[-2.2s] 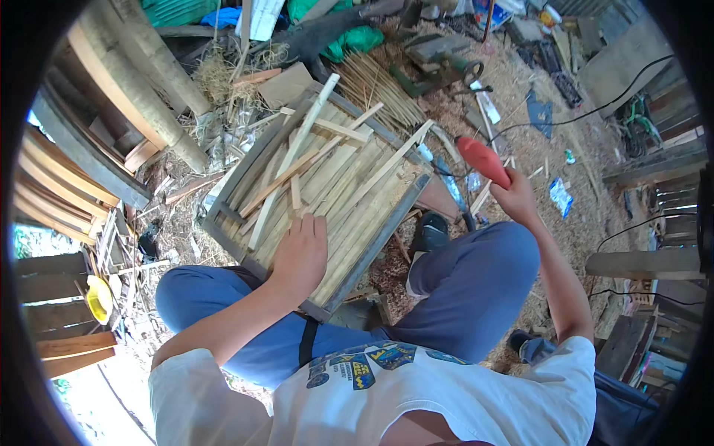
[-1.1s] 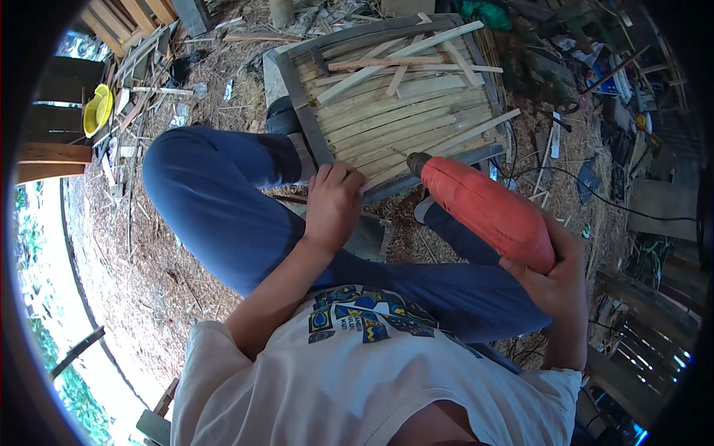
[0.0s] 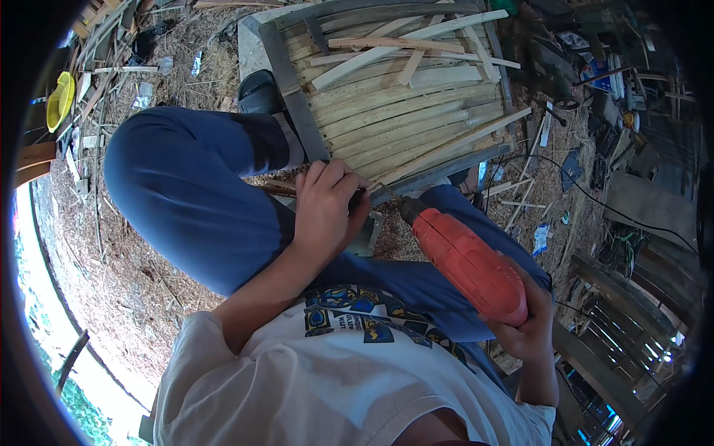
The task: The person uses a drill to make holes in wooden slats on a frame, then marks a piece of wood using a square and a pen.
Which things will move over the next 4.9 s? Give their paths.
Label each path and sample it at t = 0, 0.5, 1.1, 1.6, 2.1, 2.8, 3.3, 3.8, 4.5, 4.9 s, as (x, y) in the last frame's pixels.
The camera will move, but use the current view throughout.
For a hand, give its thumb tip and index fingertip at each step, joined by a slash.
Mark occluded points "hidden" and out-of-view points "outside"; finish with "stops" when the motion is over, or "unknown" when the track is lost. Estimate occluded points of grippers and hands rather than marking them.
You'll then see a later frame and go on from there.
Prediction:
right hand: (482, 314)/(499, 255) (477, 322)/(502, 258) (477, 321)/(501, 258) (474, 322)/(500, 258) (480, 318)/(499, 257) (500, 310)/(505, 244) (497, 307)/(501, 235) (494, 309)/(498, 231) (494, 310)/(498, 231) (500, 307)/(501, 232)

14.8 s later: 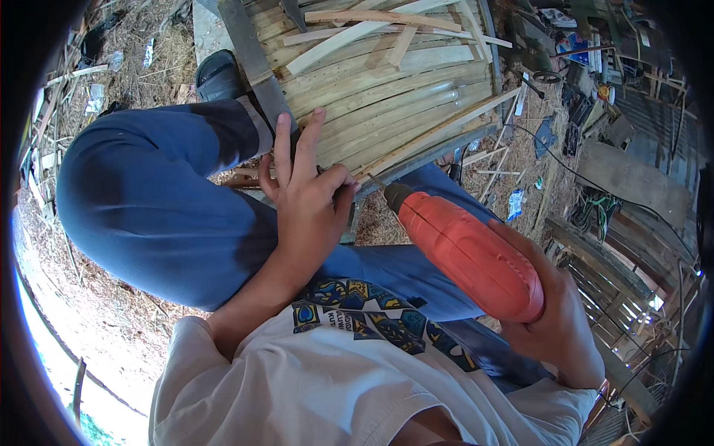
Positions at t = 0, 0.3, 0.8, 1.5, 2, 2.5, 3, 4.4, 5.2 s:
red corded electric drill: (469, 253) (467, 253) (465, 257) (468, 255) (469, 253) (468, 254) (499, 242) (471, 249) (472, 248)
right hand: (494, 305)/(496, 222) (495, 304)/(495, 225) (493, 309)/(494, 226) (493, 305)/(496, 224) (494, 306)/(495, 223) (497, 307)/(496, 225) (523, 300)/(544, 232) (507, 301)/(501, 228) (503, 301)/(495, 226)

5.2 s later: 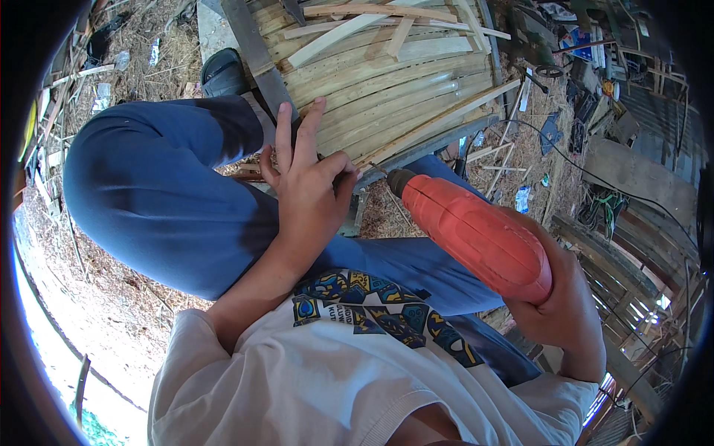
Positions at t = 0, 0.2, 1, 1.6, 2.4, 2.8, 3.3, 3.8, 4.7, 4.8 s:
red corded electric drill: (474, 234) (473, 237) (479, 225) (480, 215) (481, 215) (480, 216) (497, 215) (531, 203) (509, 182) (508, 184)
right hand: (507, 289)/(497, 211) (507, 291)/(497, 213) (518, 282)/(506, 201) (528, 265)/(502, 184) (534, 271)/(502, 189) (530, 270)/(504, 190) (534, 279)/(529, 242) (539, 271)/(540, 241) (525, 231)/(507, 201) (524, 235)/(504, 204)

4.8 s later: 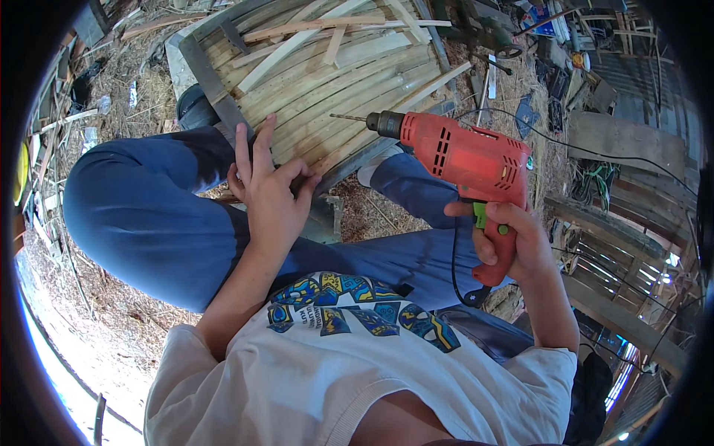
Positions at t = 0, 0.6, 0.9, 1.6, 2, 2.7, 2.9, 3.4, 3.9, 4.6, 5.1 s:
red corded electric drill: (463, 161) (472, 144) (450, 135) (428, 123) (419, 124) (414, 135) (404, 141) (438, 137) (443, 198) (444, 205) (440, 206)
left hand: (310, 179)/(301, 178) (386, 207)/(383, 187) (414, 173)/(412, 172) (408, 166)/(406, 163) (401, 166)/(395, 164) (389, 163)/(386, 147) (390, 166)/(381, 132) (317, 161)/(299, 145) (315, 184)/(310, 173) (322, 184)/(322, 170) (320, 181)/(320, 173)
right hand: (489, 207)/(465, 182) (482, 200)/(454, 162) (464, 200)/(456, 152) (424, 179)/(425, 141) (414, 181)/(428, 134) (420, 196)/(422, 152) (407, 211)/(415, 160) (455, 197)/(432, 162) (472, 256)/(469, 217) (471, 264)/(473, 201) (468, 265)/(470, 202)

